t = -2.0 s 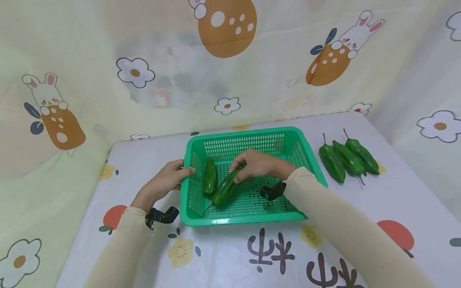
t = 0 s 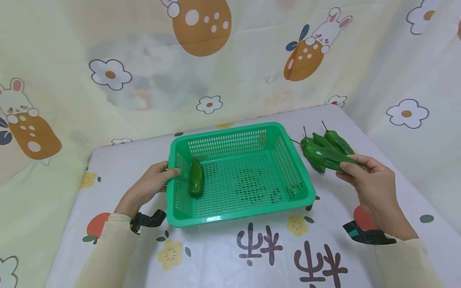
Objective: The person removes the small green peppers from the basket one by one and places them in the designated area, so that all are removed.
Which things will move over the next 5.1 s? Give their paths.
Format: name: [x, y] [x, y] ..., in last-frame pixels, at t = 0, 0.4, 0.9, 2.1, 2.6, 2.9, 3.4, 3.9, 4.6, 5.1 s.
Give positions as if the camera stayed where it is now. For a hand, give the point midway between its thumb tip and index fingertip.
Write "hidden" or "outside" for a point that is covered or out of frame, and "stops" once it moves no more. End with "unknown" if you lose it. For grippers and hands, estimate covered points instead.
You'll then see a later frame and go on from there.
green pepper: [328, 158] [341, 174] [346, 190] [337, 199] [333, 197] stops
right hand: [346, 159] [358, 176] [360, 191] [354, 202] [357, 188] [349, 168] [292, 140] [244, 136] [213, 152] [204, 165]

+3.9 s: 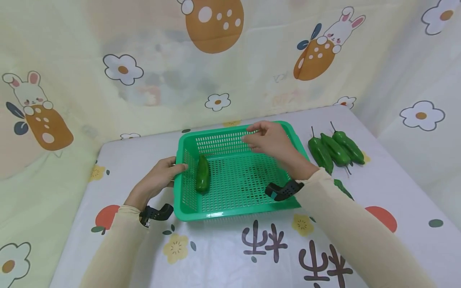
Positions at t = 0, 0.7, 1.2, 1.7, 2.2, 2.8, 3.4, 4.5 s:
green pepper: [202, 174] [202, 174] [202, 174] [203, 177] [205, 176] [214, 166] [238, 159] [291, 158]
right hand: [252, 134] [220, 149] [211, 162] [208, 170] [209, 169] [219, 157] [242, 150] [295, 146]

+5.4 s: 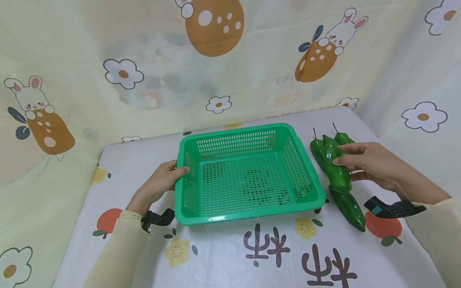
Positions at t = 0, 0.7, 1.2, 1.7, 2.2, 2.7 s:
green pepper: [336, 166] [359, 177] [366, 186] [368, 194] [366, 198] hidden
right hand: [339, 155] [361, 167] [368, 177] [370, 184] [368, 186] unknown

